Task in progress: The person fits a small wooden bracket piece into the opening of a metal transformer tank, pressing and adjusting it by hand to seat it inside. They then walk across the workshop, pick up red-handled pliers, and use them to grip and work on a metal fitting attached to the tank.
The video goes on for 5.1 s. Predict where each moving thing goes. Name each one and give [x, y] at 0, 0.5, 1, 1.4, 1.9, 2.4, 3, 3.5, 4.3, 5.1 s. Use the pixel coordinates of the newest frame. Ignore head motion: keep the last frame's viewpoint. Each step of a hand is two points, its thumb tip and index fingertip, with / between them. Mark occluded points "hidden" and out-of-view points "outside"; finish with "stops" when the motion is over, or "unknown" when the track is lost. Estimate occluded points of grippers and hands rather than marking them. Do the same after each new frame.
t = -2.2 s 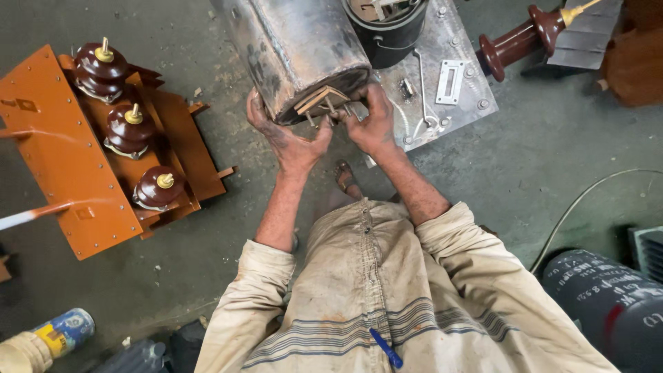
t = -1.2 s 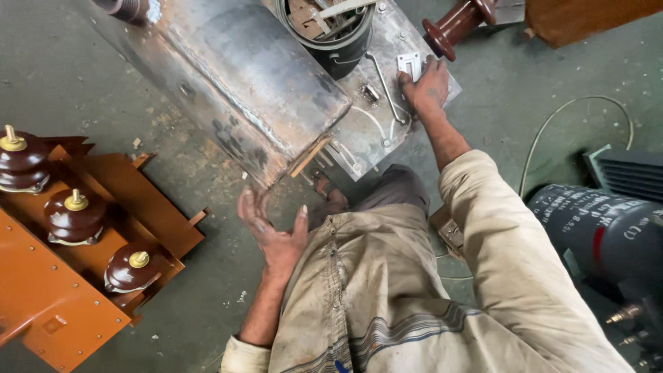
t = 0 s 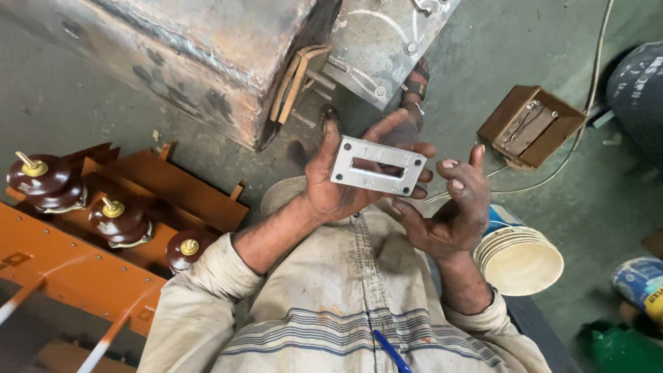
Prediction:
slotted rectangular metal plate: [378, 167] [374, 204] [402, 138] [406, 117] [401, 112] [408, 122] [407, 122] [433, 132] [430, 115] [381, 94]
left hand: [323, 121]/[406, 111] [373, 253]/[386, 150] [341, 153]/[340, 114] [330, 125]/[355, 98] [350, 122]/[363, 96] [369, 123]/[395, 106] [370, 98]/[406, 83] [386, 111]/[421, 94] [380, 103]/[417, 89] [287, 145]/[297, 126]
right hand: [393, 203]/[455, 181] [395, 207]/[390, 176] [364, 165]/[423, 114] [367, 139]/[432, 78] [360, 121]/[406, 73] [371, 116]/[396, 78] [367, 128]/[400, 80] [381, 128]/[402, 81] [512, 116]/outside [547, 66]/outside

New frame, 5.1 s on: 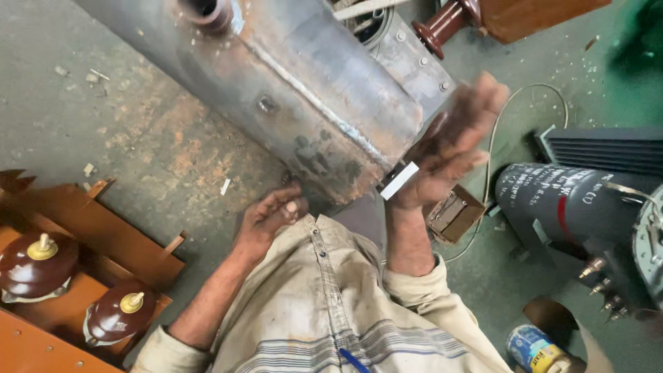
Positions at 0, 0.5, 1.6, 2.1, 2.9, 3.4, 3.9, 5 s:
slotted rectangular metal plate: [399, 180] [383, 165] hidden hidden hidden hidden hidden hidden
left hand: [297, 204]/[302, 190] [331, 227]/[336, 212] [369, 257]/[374, 254] [317, 330]/[324, 332] outside outside outside outside
right hand: [507, 185]/[516, 122] [446, 127]/[466, 86] [356, 361]/[350, 356] [217, 339]/[210, 324] outside outside outside outside

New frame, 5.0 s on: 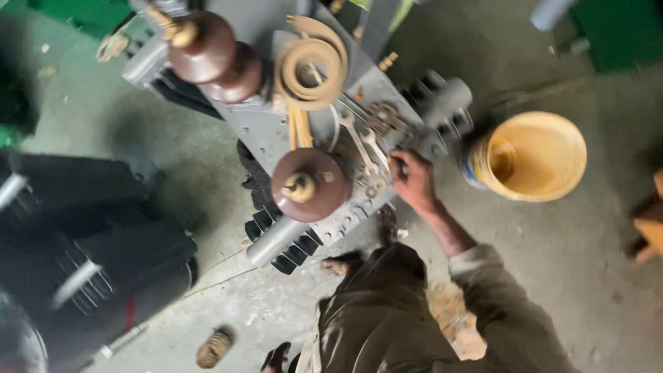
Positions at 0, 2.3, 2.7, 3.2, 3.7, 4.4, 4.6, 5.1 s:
left hand: [300, 335]/[292, 319] outside outside outside [468, 365]/[475, 347] outside outside outside
right hand: [391, 158]/[392, 151] outside outside outside outside outside outside outside

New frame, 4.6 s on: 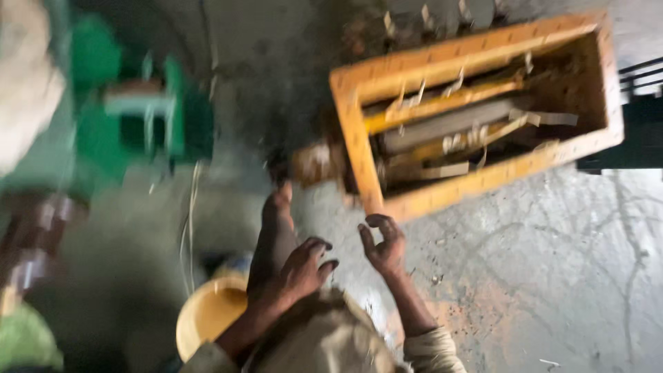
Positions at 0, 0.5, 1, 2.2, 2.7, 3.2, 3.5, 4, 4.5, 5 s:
red-handled pliers: hidden hidden hidden [480, 66] [480, 66] [550, 45] [485, 50] [297, 63] [390, 288] outside
left hand: [336, 261]/[328, 244] [272, 137]/[270, 138] [369, 14]/[369, 13] [497, 69]/[558, 30] unknown
right hand: [360, 222]/[367, 217] [329, 90]/[334, 84] [325, 124]/[330, 111] [310, 90]/[320, 87] [300, 99]/[312, 90] [323, 77]/[334, 78] [292, 97]/[303, 97] [304, 151]/[312, 157] [219, 353]/[221, 341] outside

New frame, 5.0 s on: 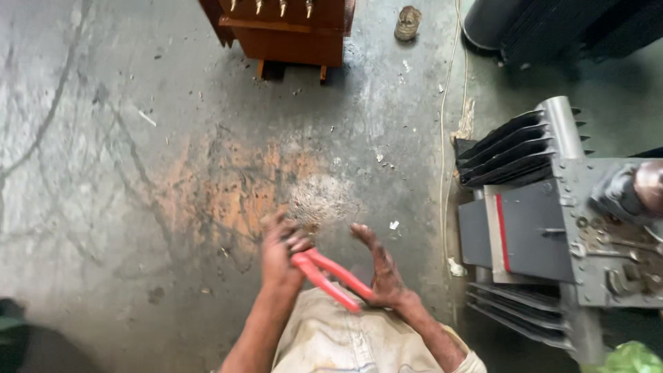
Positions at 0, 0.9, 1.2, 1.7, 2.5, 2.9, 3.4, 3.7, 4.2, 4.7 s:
red-handled pliers: [313, 265] [466, 4] outside outside outside outside outside outside outside outside
left hand: [267, 222]/[281, 221] [382, 19]/[372, 37] outside outside outside outside outside outside outside outside
right hand: [342, 281]/[363, 228] outside outside outside outside outside outside outside outside outside

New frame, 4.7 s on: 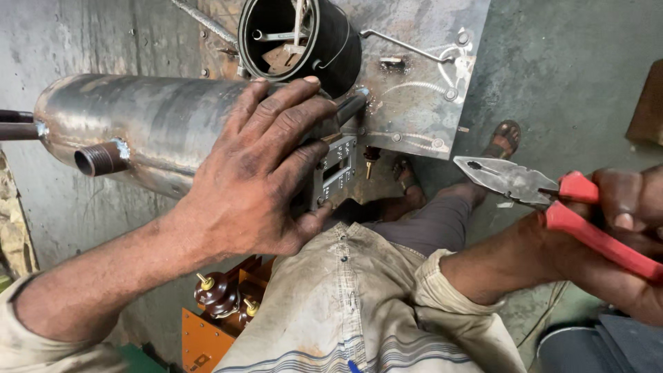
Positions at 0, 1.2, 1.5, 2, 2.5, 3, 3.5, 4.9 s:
red-handled pliers: [575, 209] [591, 283] [458, 214] [531, 224] [532, 215] [555, 213] [541, 244] [455, 171]
left hand: [321, 209]/[325, 144] [321, 209]/[328, 135] [317, 210]/[324, 117] [314, 206]/[316, 135] [305, 211]/[316, 148] [305, 211]/[317, 148] [306, 214]/[317, 149] [313, 212]/[309, 151]
right hand: [518, 190]/[538, 174] [564, 248]/[614, 225] [463, 212]/[513, 183] [573, 249]/[580, 205] [648, 262]/outside [537, 211]/[565, 199] [639, 240]/[656, 219] [473, 168]/[510, 145]

